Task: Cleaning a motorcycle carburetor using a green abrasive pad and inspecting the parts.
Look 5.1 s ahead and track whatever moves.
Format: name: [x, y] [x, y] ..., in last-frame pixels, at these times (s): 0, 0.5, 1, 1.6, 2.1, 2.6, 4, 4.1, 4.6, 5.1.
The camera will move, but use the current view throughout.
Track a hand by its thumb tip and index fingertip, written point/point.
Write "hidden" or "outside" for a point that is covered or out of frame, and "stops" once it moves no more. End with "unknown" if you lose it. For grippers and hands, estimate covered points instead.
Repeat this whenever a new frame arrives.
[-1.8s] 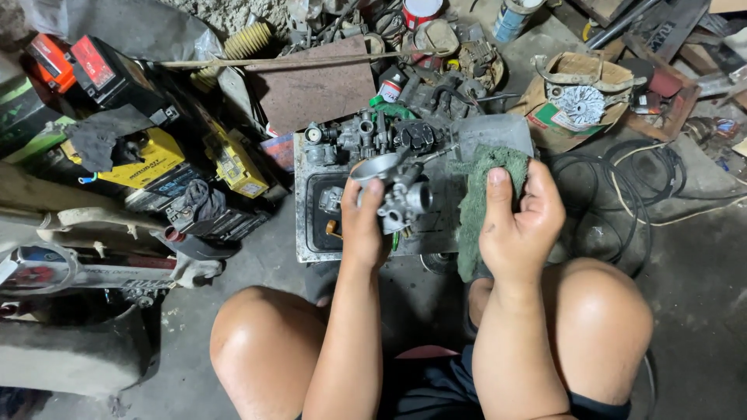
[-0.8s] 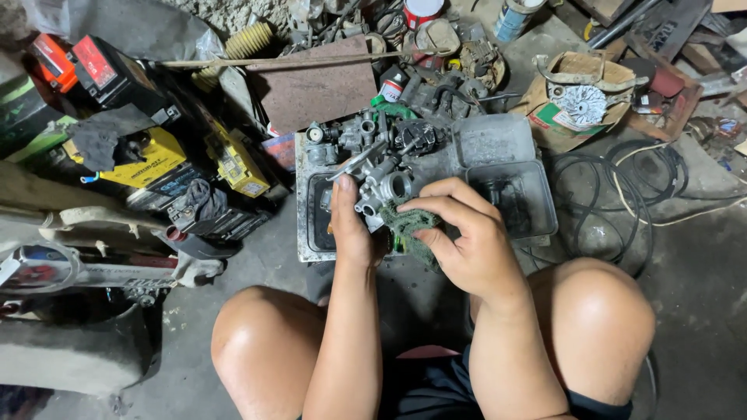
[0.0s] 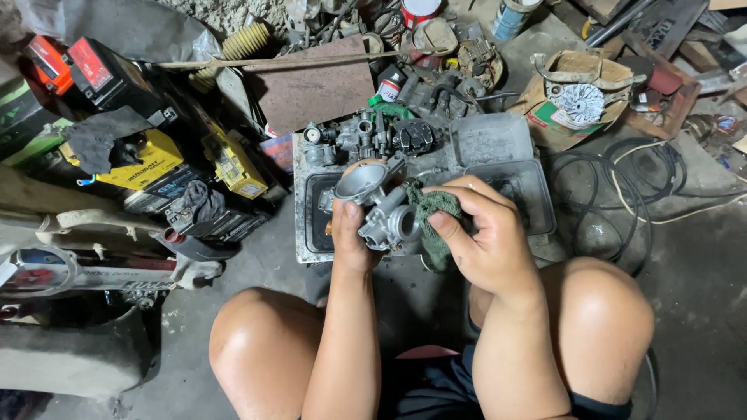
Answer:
silver carburetor body: [382, 211] [385, 213] [389, 210] [381, 214] [401, 212] [384, 217] [396, 212] [393, 212] [396, 207] [400, 207]
green abrasive pad: [437, 222] [436, 212] [448, 214] [439, 212] [457, 228] [453, 219] [459, 218] [456, 216] [462, 204] [466, 204]
left hand: [348, 202]/[369, 160] [359, 197]/[361, 162] [353, 211]/[378, 163] [341, 197]/[377, 170] [393, 226]/[398, 171] [347, 192]/[389, 175] [374, 212]/[398, 174] [366, 212]/[393, 175] [378, 195]/[370, 168] [388, 206]/[390, 164]
right hand: [431, 207]/[421, 194] [437, 203]/[422, 187] [457, 187]/[442, 189] [454, 196]/[437, 189] [453, 198]/[450, 198] [437, 218]/[435, 203] [445, 202]/[448, 185] [439, 204]/[444, 186] [436, 207]/[440, 187] [444, 201]/[453, 179]

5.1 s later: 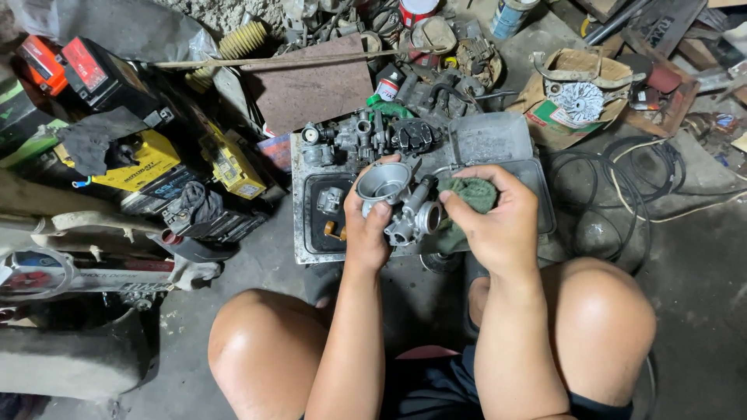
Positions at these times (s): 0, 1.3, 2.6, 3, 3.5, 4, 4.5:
silver carburetor body: [400, 205] [384, 207] [390, 216] [396, 214] [385, 215] [375, 220] [377, 220]
green abrasive pad: [467, 203] [456, 215] [456, 209] [459, 208] [456, 215] [454, 226] [443, 233]
left hand: [389, 205]/[391, 162] [345, 207]/[380, 159] [366, 235]/[394, 181] [402, 247]/[403, 212] [344, 221]/[381, 185] [326, 221]/[377, 178] [324, 226]/[376, 180]
right hand: [445, 199]/[454, 178] [429, 212]/[426, 202] [435, 198]/[432, 197] [441, 201]/[435, 198] [440, 205]/[430, 205] [435, 221]/[431, 212] [428, 223]/[420, 221]

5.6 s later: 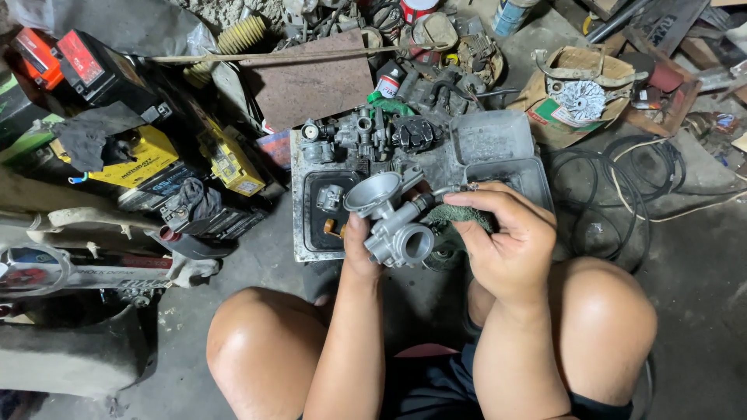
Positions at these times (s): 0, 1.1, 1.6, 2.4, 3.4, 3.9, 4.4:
silver carburetor body: [391, 219] [394, 213] [398, 218] [393, 220] [387, 208] [393, 201] [396, 200]
green abrasive pad: [453, 220] [449, 243] [466, 220] [449, 245] [443, 223] [459, 213] [463, 211]
left hand: [355, 212]/[401, 183] [348, 191]/[392, 179] [353, 190]/[405, 188] [365, 205]/[378, 191] [349, 171]/[410, 184] [356, 167]/[411, 189] [362, 159]/[410, 188]
right hand: [448, 205]/[449, 200] [447, 197]/[449, 192] [446, 213]/[454, 210] [439, 222]/[442, 212] [436, 207]/[432, 193] [425, 208]/[435, 188] [440, 193]/[432, 196]

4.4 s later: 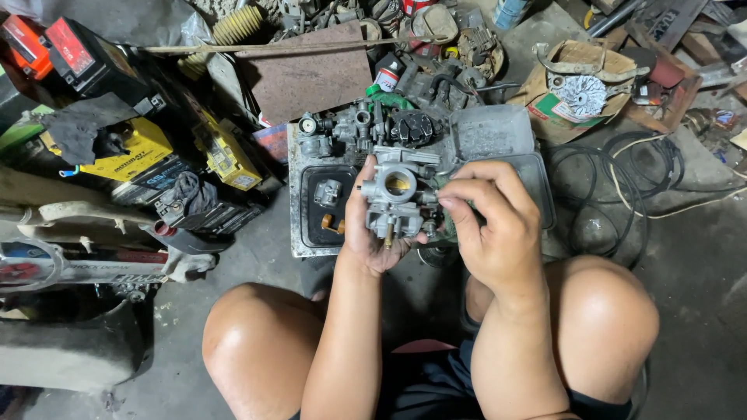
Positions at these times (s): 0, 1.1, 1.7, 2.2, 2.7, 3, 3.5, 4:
green abrasive pad: [469, 208] [484, 204] [449, 242] [444, 241] [460, 225] [446, 239] [443, 235] [465, 217]
left hand: [363, 151]/[413, 182] [357, 152]/[419, 167] [368, 162]/[392, 169] [340, 167]/[402, 168] [354, 164]/[403, 174] [348, 165]/[401, 170] [339, 169]/[396, 168] [346, 165]/[397, 168]
right hand: [445, 188]/[437, 192] [458, 180]/[452, 185] [456, 178]/[453, 180] [454, 188]/[443, 192] [452, 185]/[450, 185] [455, 184]/[450, 183] [444, 190]/[434, 182] [449, 191]/[444, 193]

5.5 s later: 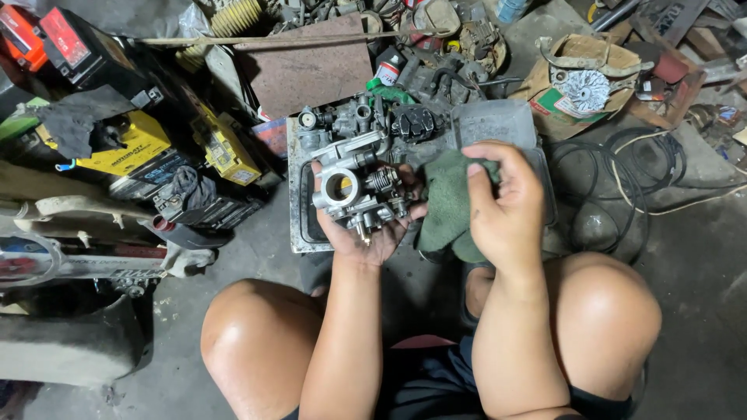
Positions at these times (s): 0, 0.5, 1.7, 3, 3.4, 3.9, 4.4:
silver carburetor body: [358, 188] [354, 171] [388, 162] [374, 160] [369, 160] [364, 160] [382, 168]
green abrasive pad: [451, 203] [438, 204] [440, 193] [419, 201] [419, 205] [429, 197] [436, 202]
left hand: [324, 169]/[384, 162] [311, 155]/[378, 144] [356, 144]/[368, 139] [361, 158]/[363, 166] [357, 160]/[357, 160] [319, 175]/[357, 147] [335, 188]/[374, 155]
right hand: [472, 166]/[465, 150] [429, 202]/[434, 155] [423, 199]/[422, 172] [407, 209]/[397, 184] [407, 210]/[398, 189] [433, 191]/[426, 167] [406, 210]/[426, 178]

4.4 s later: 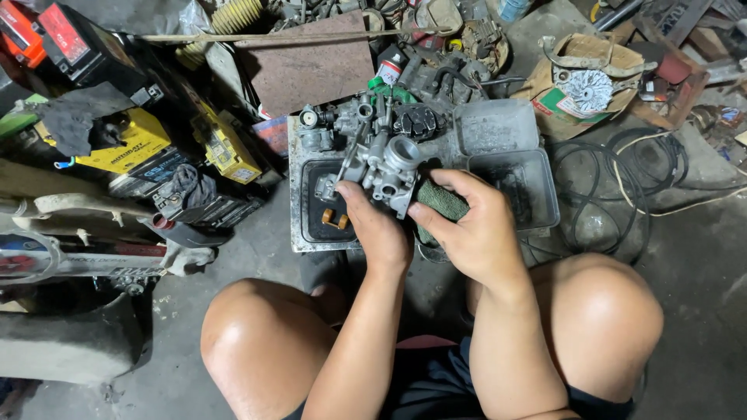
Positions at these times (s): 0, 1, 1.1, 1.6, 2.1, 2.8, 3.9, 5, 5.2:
silver carburetor body: [385, 168] [360, 169] [360, 167] [359, 166] [353, 174] [345, 172] [378, 177] [370, 185] [370, 188]
green abrasive pad: [439, 203] [453, 191] [458, 190] [427, 194] [417, 199] [388, 219] [444, 196] [441, 205] [447, 212]
left hand: [337, 188]/[376, 155] [312, 160]/[369, 138] [313, 162]/[372, 141] [315, 171]/[368, 150] [309, 182]/[363, 149] [298, 182]/[340, 150] [310, 163]/[373, 142] [357, 177]/[395, 145] [357, 183]/[391, 165]
right hand: [409, 211]/[428, 178] [472, 184]/[471, 157] [481, 182]/[477, 153] [401, 217]/[404, 179] [399, 232]/[395, 201] [381, 239]/[376, 220] [427, 202]/[440, 174] [422, 218]/[429, 185] [418, 241]/[430, 191]

